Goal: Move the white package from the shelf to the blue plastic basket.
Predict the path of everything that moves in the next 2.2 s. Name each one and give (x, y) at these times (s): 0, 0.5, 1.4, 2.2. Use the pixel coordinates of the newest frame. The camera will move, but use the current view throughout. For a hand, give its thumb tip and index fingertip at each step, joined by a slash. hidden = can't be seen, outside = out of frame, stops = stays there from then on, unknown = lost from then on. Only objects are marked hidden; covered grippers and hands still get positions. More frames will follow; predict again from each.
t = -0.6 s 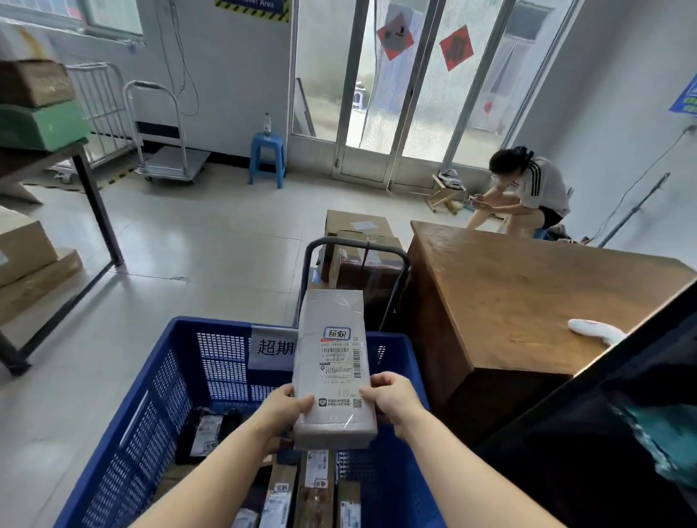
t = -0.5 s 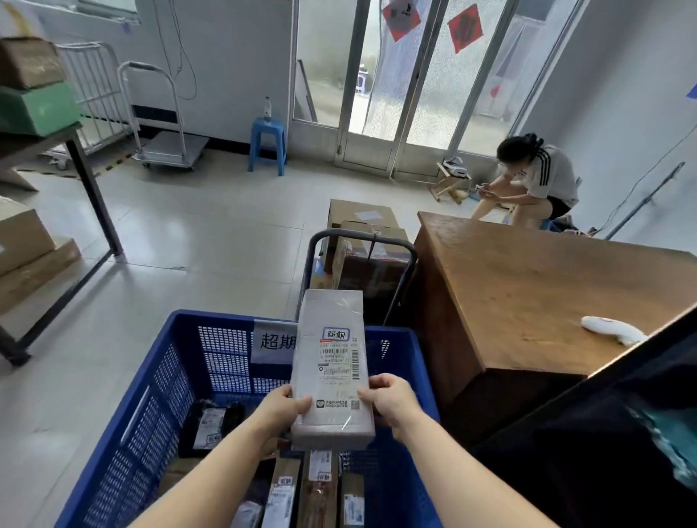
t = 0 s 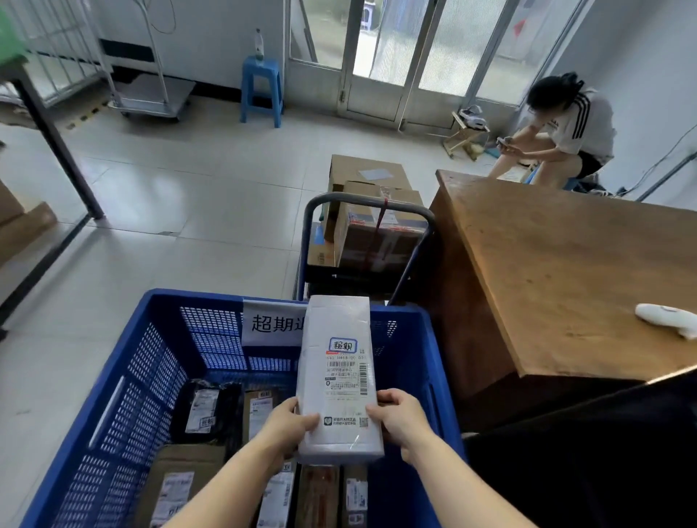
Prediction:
white package with shipping label: (339, 378) (380, 383) (369, 395) (367, 411)
left hand: (317, 418)/(314, 407) (366, 422)/(362, 411) (350, 436)/(352, 420) (355, 439)/(351, 427)
right hand: (367, 409)/(369, 400) (406, 410)/(404, 402) (389, 421)/(387, 412) (382, 438)/(376, 424)

